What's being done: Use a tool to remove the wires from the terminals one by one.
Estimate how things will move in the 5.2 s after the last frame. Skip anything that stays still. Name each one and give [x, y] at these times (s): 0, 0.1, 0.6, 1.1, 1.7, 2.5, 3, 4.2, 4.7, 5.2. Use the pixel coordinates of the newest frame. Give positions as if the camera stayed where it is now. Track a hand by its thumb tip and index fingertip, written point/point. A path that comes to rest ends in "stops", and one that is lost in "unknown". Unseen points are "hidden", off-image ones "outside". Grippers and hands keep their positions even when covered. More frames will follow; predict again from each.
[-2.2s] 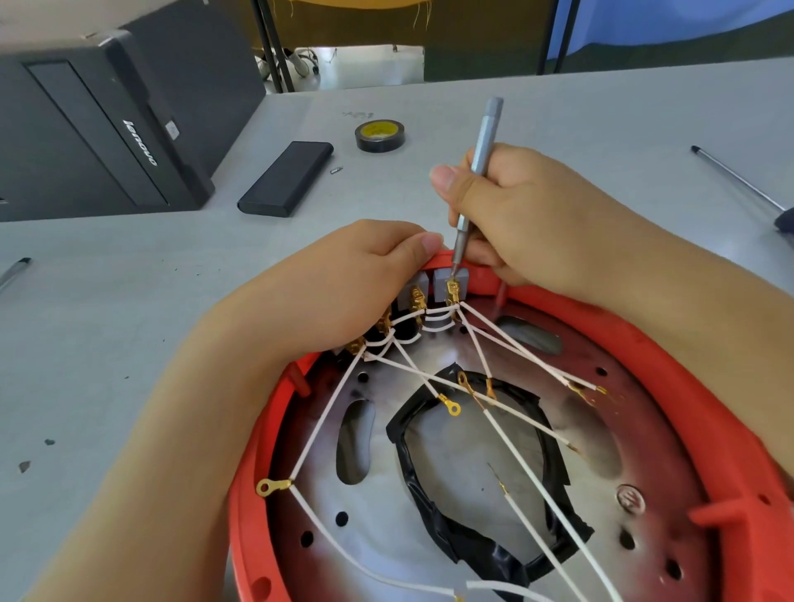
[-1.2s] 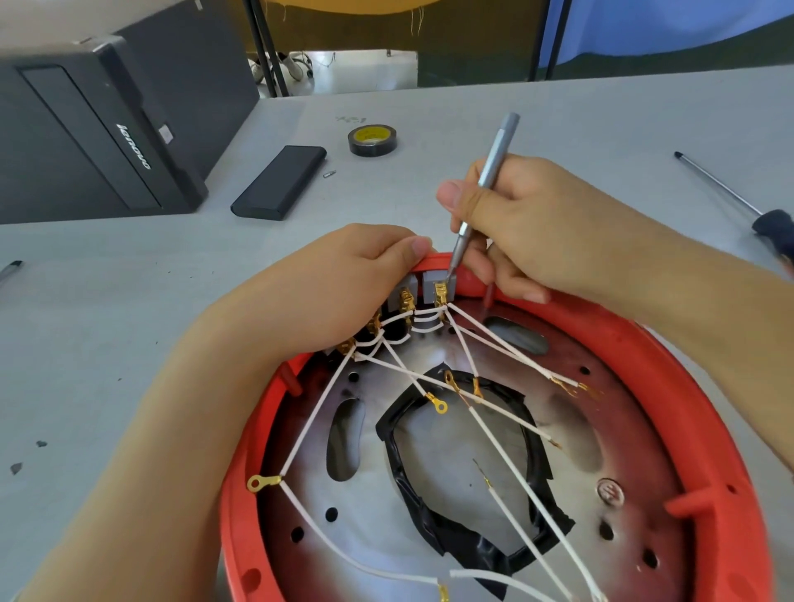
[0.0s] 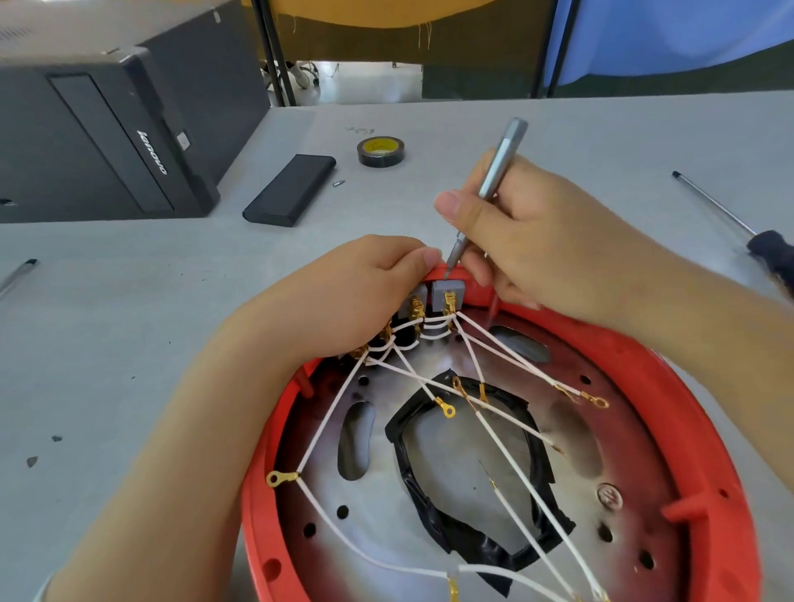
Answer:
silver precision screwdriver: [485, 195] [490, 214] [484, 213] [483, 214] [445, 211] [446, 213] [533, 222] [513, 217] [506, 219] [497, 211]
right hand: [434, 188]/[457, 222] [444, 193]/[471, 233] [433, 202]/[464, 240] [433, 203]/[462, 238] [401, 194]/[431, 256] [409, 190]/[431, 239] [466, 222]/[506, 236] [462, 219]/[500, 244] [461, 226]/[497, 243] [454, 234]/[484, 242]

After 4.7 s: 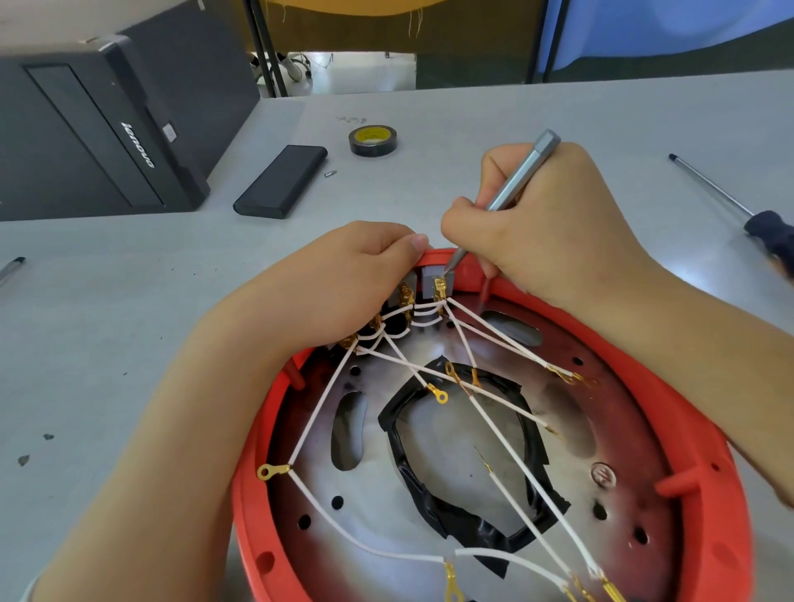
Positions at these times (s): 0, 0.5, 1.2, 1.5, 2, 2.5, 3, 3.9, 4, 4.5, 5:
silver precision screwdriver: [499, 202] [489, 194] [485, 170] [475, 190] [446, 194] [480, 191] [492, 197] [472, 169] [462, 177] [448, 187] [462, 208]
round red cooker base with white wiring: [488, 447] [487, 444] [489, 444] [488, 446] [487, 444] [488, 444] [486, 444] [486, 443] [486, 443] [486, 466] [481, 468]
left hand: [425, 224]/[412, 260] [422, 223]/[407, 263] [423, 221]/[414, 264] [425, 223]/[420, 259] [420, 220]/[420, 254] [425, 221]/[415, 262] [423, 221]/[411, 262] [423, 221]/[414, 262] [422, 222]/[415, 262] [427, 250]/[459, 277] [437, 252]/[469, 269]
right hand: [453, 211]/[490, 227] [446, 219]/[477, 226] [438, 186]/[472, 204] [433, 199]/[467, 213] [414, 210]/[446, 216] [438, 196]/[474, 219] [445, 208]/[479, 226] [431, 182]/[466, 199] [417, 180]/[450, 207] [387, 180]/[433, 214] [409, 204]/[449, 233]

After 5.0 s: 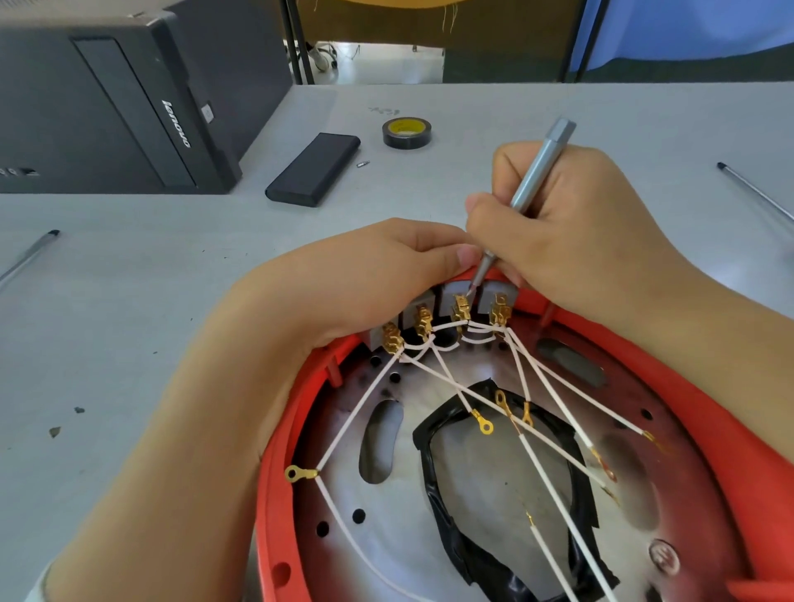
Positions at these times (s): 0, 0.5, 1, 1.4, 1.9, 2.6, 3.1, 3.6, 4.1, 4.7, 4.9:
silver precision screwdriver: [519, 205] [512, 207] [514, 205] [510, 205] [511, 202] [508, 201] [502, 206] [504, 210] [511, 207] [529, 185] [530, 208]
round red cooker base with white wiring: [521, 478] [520, 480] [519, 483] [519, 479] [518, 479] [519, 478] [520, 481] [522, 481] [520, 478] [538, 470] [538, 473]
left hand: [484, 249]/[519, 269] [488, 246]/[522, 261] [487, 244]/[522, 265] [486, 245]/[514, 272] [485, 248]/[517, 281] [488, 242]/[520, 265] [481, 243]/[512, 272] [479, 242]/[515, 266] [457, 232]/[480, 258] [485, 230]/[517, 264] [484, 230]/[513, 268]
right hand: [460, 198]/[504, 230] [462, 211]/[503, 233] [463, 206]/[501, 234] [467, 205]/[495, 231] [463, 200]/[487, 229] [460, 193]/[500, 231] [459, 208]/[499, 231] [462, 209]/[512, 229] [469, 208]/[524, 218] [464, 179]/[506, 212] [478, 210]/[524, 231]

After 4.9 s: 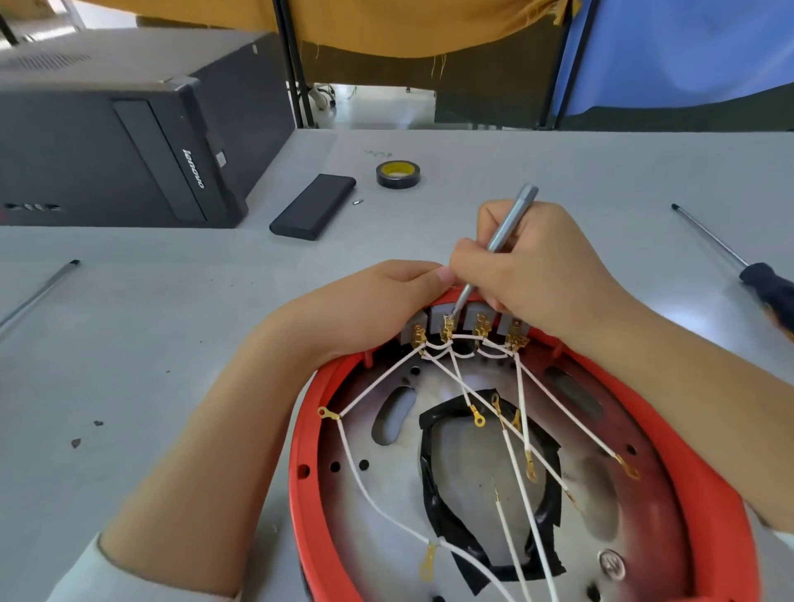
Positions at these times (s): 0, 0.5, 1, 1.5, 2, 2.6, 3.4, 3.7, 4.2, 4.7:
silver precision screwdriver: [494, 248] [490, 246] [485, 244] [472, 246] [477, 243] [479, 246] [492, 243] [511, 247] [491, 245] [492, 258]
round red cooker base with white wiring: [506, 474] [507, 472] [506, 472] [507, 473] [506, 474] [506, 474] [499, 471] [496, 484] [500, 487] [503, 491]
left hand: [458, 265]/[485, 297] [460, 267]/[483, 297] [457, 265]/[480, 300] [455, 266]/[481, 292] [455, 261]/[477, 298] [454, 263]/[478, 300] [431, 249]/[459, 274] [441, 272]/[432, 315] [463, 272]/[478, 311] [459, 275]/[457, 319]
right hand: [453, 248]/[489, 267] [454, 246]/[484, 260] [451, 237]/[474, 265] [444, 247]/[471, 271] [447, 241]/[478, 261] [447, 243]/[478, 258] [462, 236]/[494, 256] [477, 233]/[504, 262] [445, 243]/[485, 264] [448, 253]/[491, 273]

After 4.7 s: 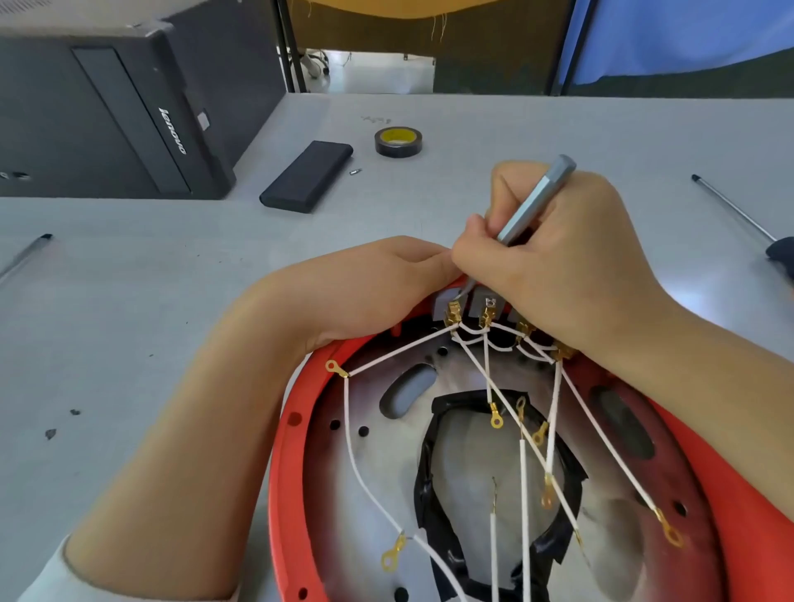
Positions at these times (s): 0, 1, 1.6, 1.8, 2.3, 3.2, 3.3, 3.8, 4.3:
silver precision screwdriver: [514, 227] [488, 212] [469, 212] [465, 211] [473, 214] [476, 210] [483, 208] [471, 208] [473, 210]
left hand: [472, 248]/[467, 298] [468, 251]/[481, 295] [452, 260]/[488, 307] [450, 262]/[493, 310] [457, 253]/[482, 304] [459, 252]/[488, 299] [464, 247]/[494, 298] [455, 255]/[473, 301] [454, 257]/[483, 298]
right hand: [462, 222]/[513, 245] [444, 197]/[482, 238] [425, 198]/[476, 236] [421, 199]/[464, 241] [432, 184]/[462, 244] [442, 185]/[469, 239] [445, 183]/[470, 237] [435, 188]/[476, 242] [433, 185]/[467, 239]

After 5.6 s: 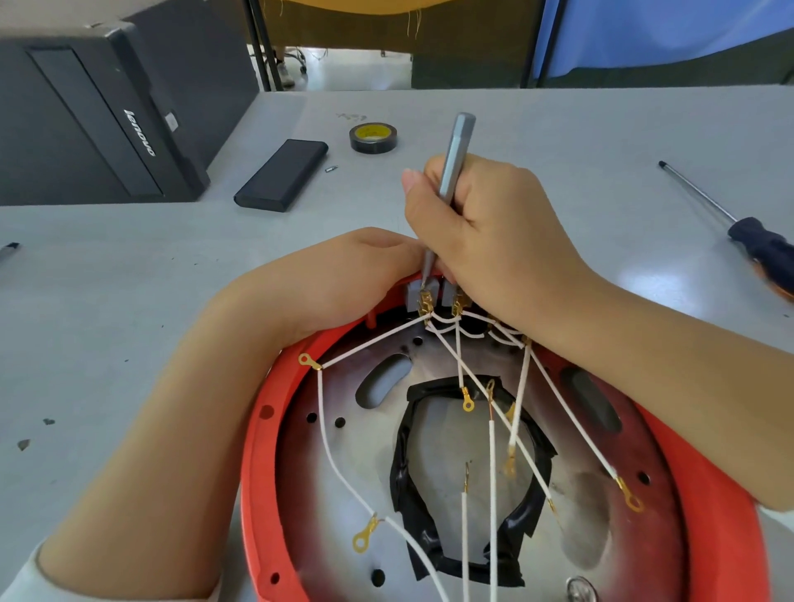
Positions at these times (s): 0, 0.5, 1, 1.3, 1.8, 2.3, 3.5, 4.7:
silver precision screwdriver: [444, 199] [435, 203] [447, 203] [443, 202] [446, 188] [434, 196] [431, 202] [533, 207]
round red cooker base with white wiring: [491, 464] [493, 465] [494, 463] [495, 463] [497, 460] [491, 455] [492, 457] [479, 445]
left hand: [432, 244]/[459, 285] [426, 252]/[460, 299] [432, 241]/[454, 288] [429, 243]/[447, 290] [425, 241]/[439, 277] [422, 226]/[431, 273] [415, 223]/[419, 259] [430, 226]/[415, 283]
right hand: [405, 173]/[433, 232] [396, 181]/[433, 238] [407, 178]/[435, 234] [403, 181]/[438, 237] [406, 175]/[440, 192] [401, 138]/[417, 209] [402, 156]/[425, 205] [476, 192]/[448, 215]

